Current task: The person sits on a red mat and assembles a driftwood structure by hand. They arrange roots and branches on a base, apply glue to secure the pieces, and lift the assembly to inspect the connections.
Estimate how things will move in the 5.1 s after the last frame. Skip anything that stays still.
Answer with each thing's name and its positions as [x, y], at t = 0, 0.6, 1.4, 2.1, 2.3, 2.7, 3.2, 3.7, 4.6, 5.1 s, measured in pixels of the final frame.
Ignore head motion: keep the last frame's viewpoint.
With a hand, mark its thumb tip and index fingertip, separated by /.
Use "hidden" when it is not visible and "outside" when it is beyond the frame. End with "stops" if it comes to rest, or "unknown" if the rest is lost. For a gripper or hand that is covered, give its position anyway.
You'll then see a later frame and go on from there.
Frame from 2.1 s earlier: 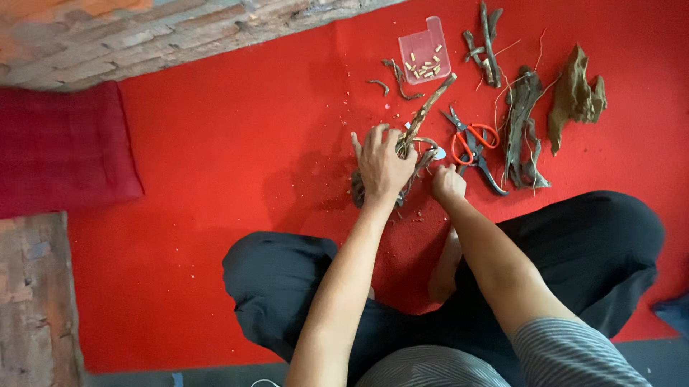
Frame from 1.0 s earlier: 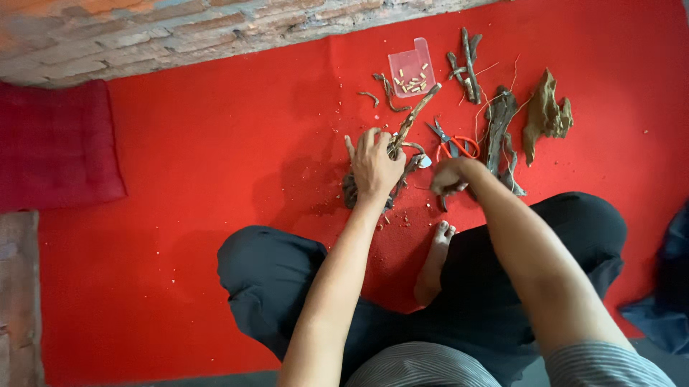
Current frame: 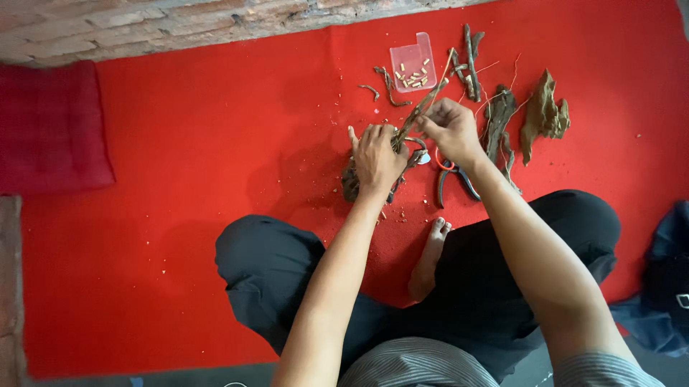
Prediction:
thin pale root strand: [441, 80] [432, 86] [417, 103] [436, 94] [442, 97] [440, 97] [445, 96] [465, 116] [436, 110] [435, 112]
right hand: [418, 119]/[421, 115] [411, 125]/[412, 123] [406, 132]/[409, 126] [412, 129]/[415, 128] [419, 123]/[422, 124] [417, 123]/[421, 124] [415, 121]/[420, 121] [427, 124]/[433, 134] [406, 130]/[411, 133] [408, 131]/[412, 134]

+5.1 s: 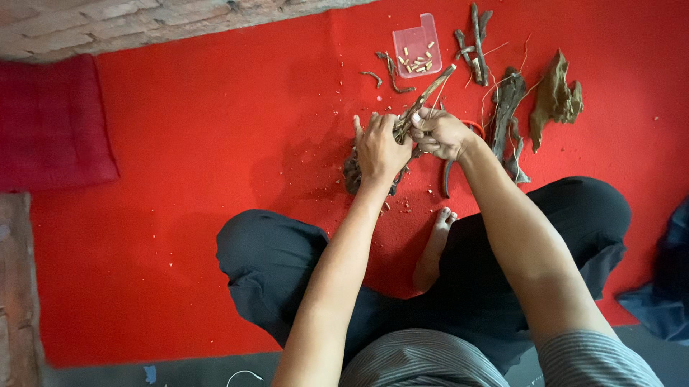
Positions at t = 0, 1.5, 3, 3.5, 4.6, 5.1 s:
small white glue bottle: [427, 146] [427, 146] [483, 66] [437, 101] [429, 113] [428, 112]
thin pale root strand: [438, 97] hidden [459, 163] stops
right hand: [410, 117]/[415, 120] [454, 159]/[461, 159] [471, 74]/[485, 71] [437, 113]/[438, 95] [434, 120]/[432, 107] [433, 120]/[432, 107]

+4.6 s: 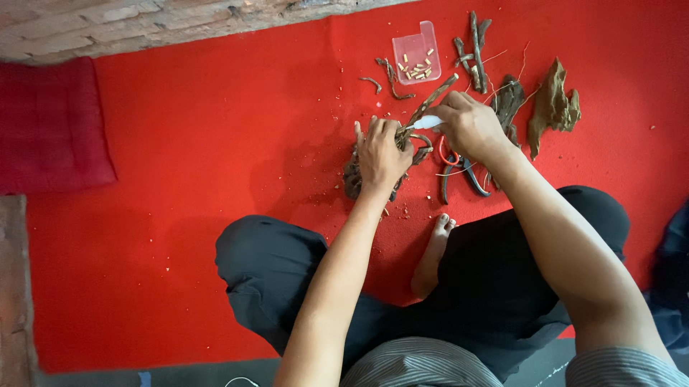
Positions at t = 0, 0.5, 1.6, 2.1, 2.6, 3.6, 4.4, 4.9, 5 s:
small white glue bottle: [427, 123] [427, 122] [425, 124] [430, 123] [433, 114] [483, 72] [472, 112] [434, 146] [431, 147]
right hand: [433, 129]/[430, 116] [431, 129]/[431, 116] [428, 131]/[430, 118] [433, 131]/[431, 117] [436, 124]/[435, 108] [478, 78]/[492, 60] [463, 117]/[482, 108] [427, 150]/[436, 142] [425, 152]/[434, 144]

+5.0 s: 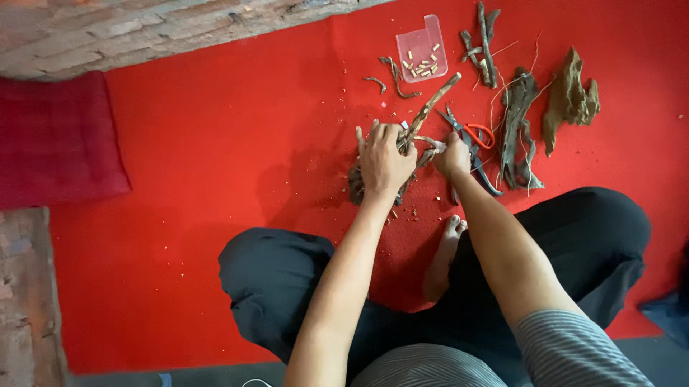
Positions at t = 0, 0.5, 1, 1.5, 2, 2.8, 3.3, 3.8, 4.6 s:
driftwood root sculpture: [403, 153] [403, 153] [402, 155] [402, 155] [402, 155] [404, 156] [404, 160] [399, 167] [384, 170]
left hand: [409, 147]/[401, 133] [409, 148]/[401, 133] [409, 148]/[401, 133] [409, 149]/[400, 134] [407, 150]/[400, 136] [411, 152]/[400, 136] [404, 142]/[402, 138] [395, 136]/[396, 133] [344, 175]/[369, 199]
right hand: [434, 153]/[443, 144] [435, 154]/[443, 147] [431, 155]/[442, 148] [431, 156]/[444, 145] [448, 149]/[453, 138] [436, 85]/[435, 93] stops

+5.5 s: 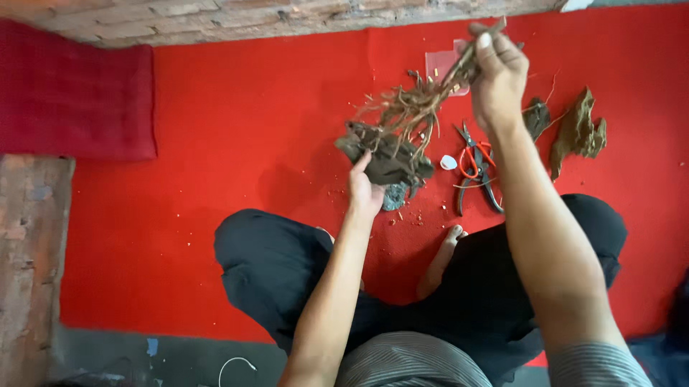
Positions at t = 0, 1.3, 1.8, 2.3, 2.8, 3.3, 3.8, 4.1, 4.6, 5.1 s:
driftwood root sculpture: [396, 131] [349, 75] [354, 100] [368, 130] [369, 132] [357, 104] [365, 89] [380, 86] [373, 110] [368, 114]
left hand: [368, 151]/[377, 144] [317, 122]/[298, 106] [341, 157]/[303, 139] [366, 177]/[361, 170] [366, 183]/[364, 177] [356, 160]/[307, 148] [343, 129]/[326, 115] [335, 135]/[314, 135] [378, 90]/[355, 46] [365, 92]/[348, 64]
right hand: [479, 39]/[470, 32] [373, 151]/[382, 85] [387, 171]/[385, 114] [401, 173]/[391, 132] [407, 173]/[393, 130] [395, 161]/[386, 112] [393, 134]/[404, 95] [403, 131]/[421, 97] [396, 149]/[412, 102] [390, 154]/[405, 103]

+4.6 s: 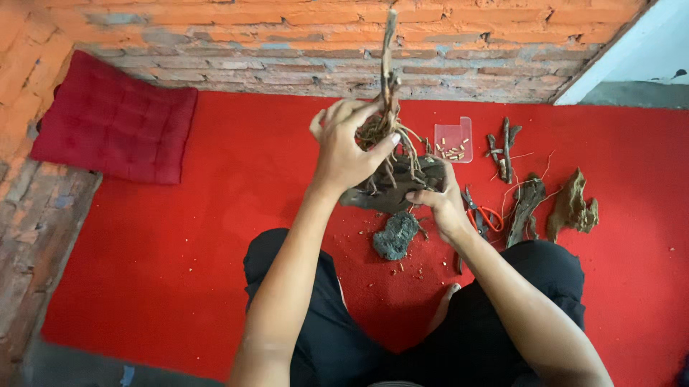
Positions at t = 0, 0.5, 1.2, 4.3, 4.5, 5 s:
driftwood root sculpture: [392, 161] [387, 164] [390, 182] [396, 193] [394, 188] [404, 195]
left hand: [399, 144]/[384, 109] [387, 145]/[375, 122] [274, 117]/[296, 103] [196, 237]/[242, 210] [294, 158]/[310, 153] [340, 178]/[373, 182]
right hand: [408, 197]/[425, 159] [402, 201]/[418, 160] [447, 206]/[418, 169] [458, 205]/[427, 179] [458, 205]/[430, 175] [475, 201]/[447, 172]

